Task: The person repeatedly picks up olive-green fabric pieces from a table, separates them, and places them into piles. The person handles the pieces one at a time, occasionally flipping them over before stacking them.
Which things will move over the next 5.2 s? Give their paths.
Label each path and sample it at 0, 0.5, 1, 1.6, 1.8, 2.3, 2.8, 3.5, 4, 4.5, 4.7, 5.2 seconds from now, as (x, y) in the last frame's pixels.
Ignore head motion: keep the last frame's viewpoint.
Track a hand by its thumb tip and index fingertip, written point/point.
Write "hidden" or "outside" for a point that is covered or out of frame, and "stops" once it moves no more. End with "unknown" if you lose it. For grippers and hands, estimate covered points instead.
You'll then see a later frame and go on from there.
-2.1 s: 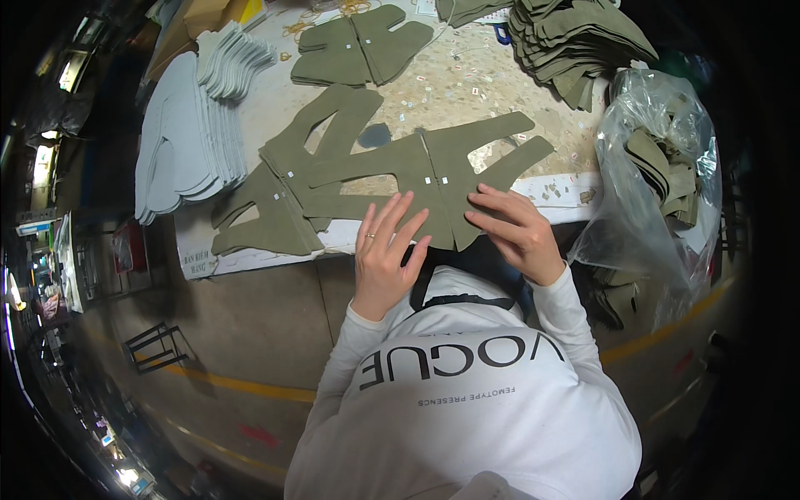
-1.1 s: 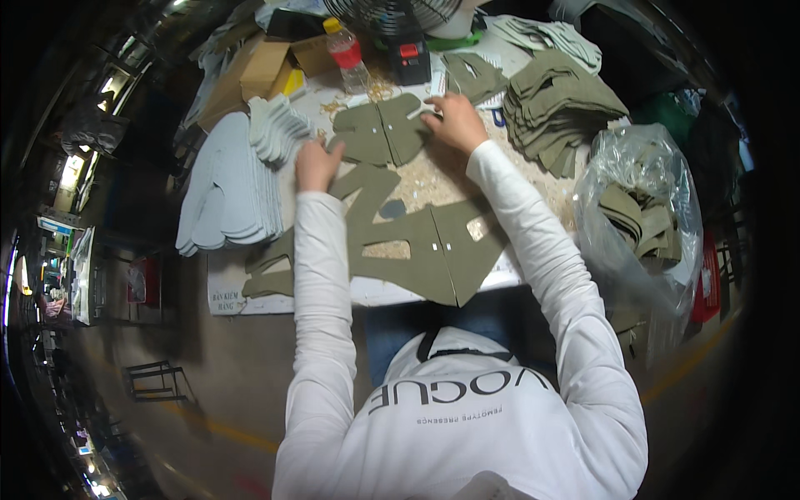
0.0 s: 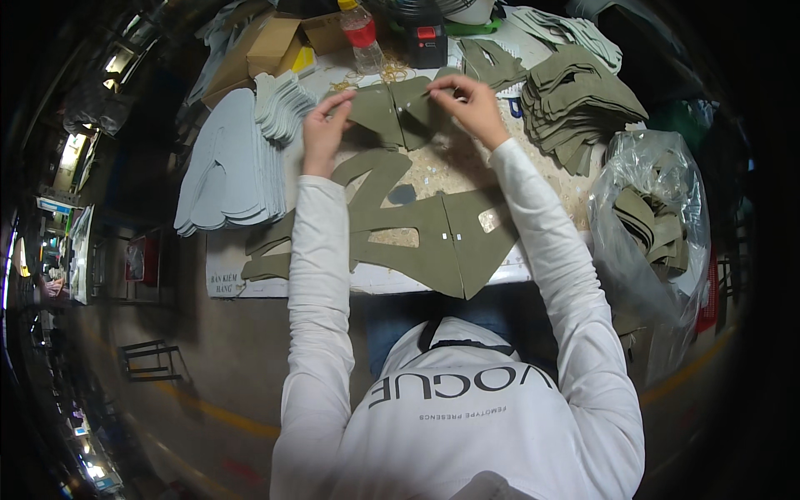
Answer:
long forked olive fabric piece: (422, 235) (422, 235) (422, 235) (422, 235) (422, 235) (422, 235) hidden hidden (484, 216) (483, 221) (486, 220) (493, 219)
long forked olive fabric piece: (475, 227) (475, 227) (475, 227) (475, 227) (514, 209) (501, 213) (388, 223) (392, 223) (479, 253) (487, 251) (489, 251) (500, 248)
short notched olive fabric piece: (372, 112) (409, 196) (435, 243) (438, 243) (427, 237) (427, 237) (427, 237) (425, 246) (515, 237) stops
short notched olive fabric piece: (418, 107) (478, 180) (474, 235) (472, 236) (471, 235) (473, 242) (353, 251) (356, 251) (436, 241) (433, 242) (434, 242) (439, 247)
left hand: (350, 103)/(351, 91) (381, 221)/(363, 181) (424, 271)/(415, 237) (414, 271)/(404, 240) (384, 262)/(372, 241) (464, 259)/(469, 222) (332, 251)/(328, 231) (346, 268)/(340, 234) (416, 253)/(418, 232) (419, 248)/(411, 226) (419, 248)/(403, 227) (437, 267)/(418, 257)
right hand: (432, 95)/(429, 89) (501, 205)/(500, 169) (492, 269)/(497, 230) (486, 276)/(492, 241) (480, 298)/(479, 262) (479, 306)/(472, 284) (470, 256)/(468, 216) (451, 269)/(441, 223) (542, 263)/(537, 228) (539, 263)/(534, 226) (538, 262)/(536, 226) (530, 245)/(529, 202)

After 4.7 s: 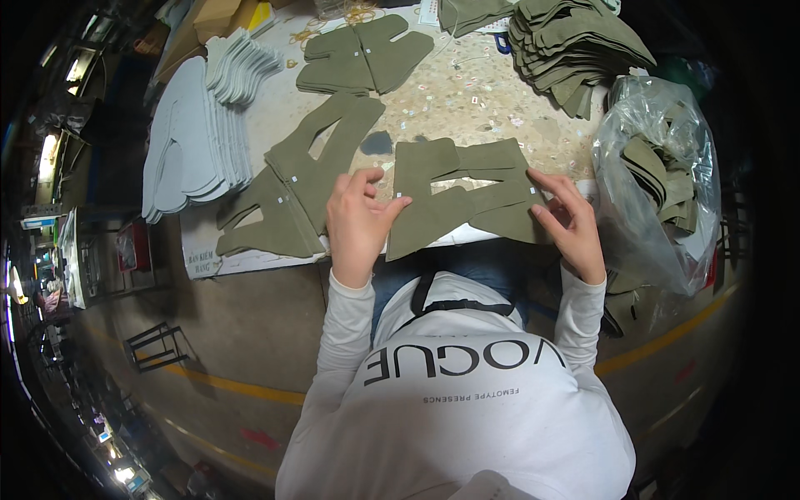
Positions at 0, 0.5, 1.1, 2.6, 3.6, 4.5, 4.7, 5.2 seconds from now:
long forked olive fabric piece: (475, 169) (480, 167) (461, 173) (409, 170) (444, 200) (474, 159) (597, 168) (423, 169)
long forked olive fabric piece: (481, 200) (493, 197) (432, 157) (377, 237) (414, 222) (447, 204) (448, 185) hidden
short notched olive fabric piece: (512, 187) (515, 185) (520, 175) (464, 176) (501, 178) (531, 171) (599, 137) hidden
short notched olive fabric piece: (418, 194) (423, 198) (381, 193) hidden hidden (400, 197) (398, 200) hidden
left hand: (401, 202)/(381, 179) (423, 221)/(401, 211) (381, 250)/(354, 209) (347, 220)/(344, 194) (377, 218)/(389, 144) (384, 219)/(381, 172) stops
right hand: (537, 213)/(533, 173) (527, 194)/(524, 146) (539, 182)/(528, 145) (489, 175)/(473, 139) (525, 195)/(524, 164) (542, 176)/(525, 142) (615, 157)/(603, 109) (404, 226)/(390, 182)

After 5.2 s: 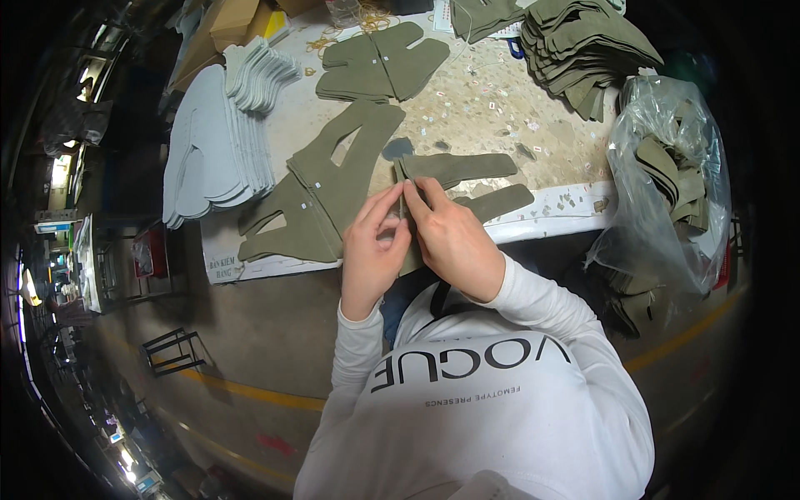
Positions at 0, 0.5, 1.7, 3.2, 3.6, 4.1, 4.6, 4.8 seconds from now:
long forked olive fabric piece: (444, 175) (429, 200) (188, 164) stops
long forked olive fabric piece: (331, 169) (331, 169) (331, 169) (478, 170) (479, 164) (483, 164) (484, 169) (479, 175)
long forked olive fabric piece: (291, 219) (291, 219) (291, 219) (291, 219) (292, 218) (291, 225) (416, 198) (426, 203)
left hand: (403, 221)/(401, 182) (409, 223)/(416, 183) (277, 187)/(268, 188) (442, 209)/(437, 171) (324, 261)/(316, 240) (261, 227)/(258, 219) (455, 250)/(461, 243) (459, 264)/(466, 255)
right hand: (426, 230)/(412, 187) (485, 153)/(474, 130) (504, 149)/(492, 136) (591, 137)/(572, 107) (488, 241)/(474, 199) (487, 237)/(472, 214) (498, 248)/(483, 225) (498, 259)/(481, 237)

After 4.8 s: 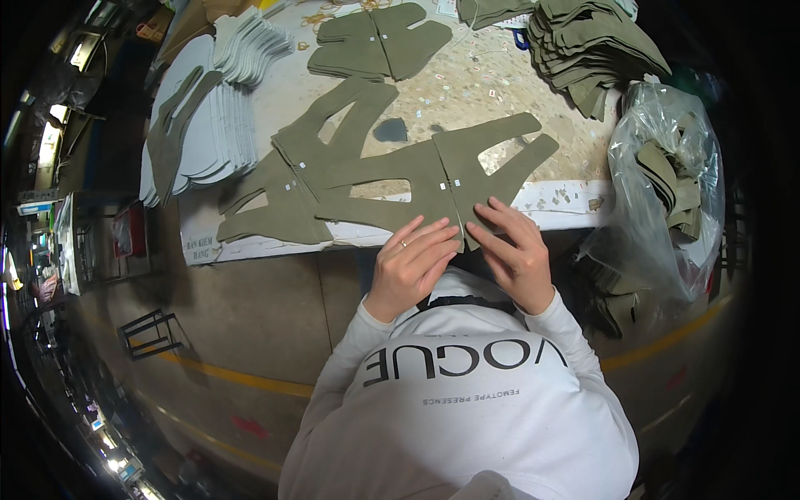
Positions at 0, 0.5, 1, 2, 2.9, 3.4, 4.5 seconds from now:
long forked olive fabric piece: (472, 162) (470, 157) (473, 170) (473, 170) (473, 170) (473, 170) (513, 145)
short notched olive fabric piece: (352, 46) (352, 46) (352, 46) (354, 46) (413, 171) (420, 194) (414, 167)
short notched olive fabric piece: (406, 39) (406, 39) (406, 39) (404, 39) (496, 146) (470, 176) (471, 164)
left hand: (448, 252)/(456, 244) (437, 245)/(432, 212) (285, 64)/(281, 64) (343, 53)/(328, 39) (392, 200)/(386, 167) (415, 232)/(400, 200) (441, 189)/(446, 163)
right hand: (487, 250)/(472, 226) (451, 233)/(444, 188) (471, 48)/(463, 35) (421, 42)/(422, 29) (513, 172)/(507, 142) (487, 222)/(487, 185) (491, 237)/(483, 201)

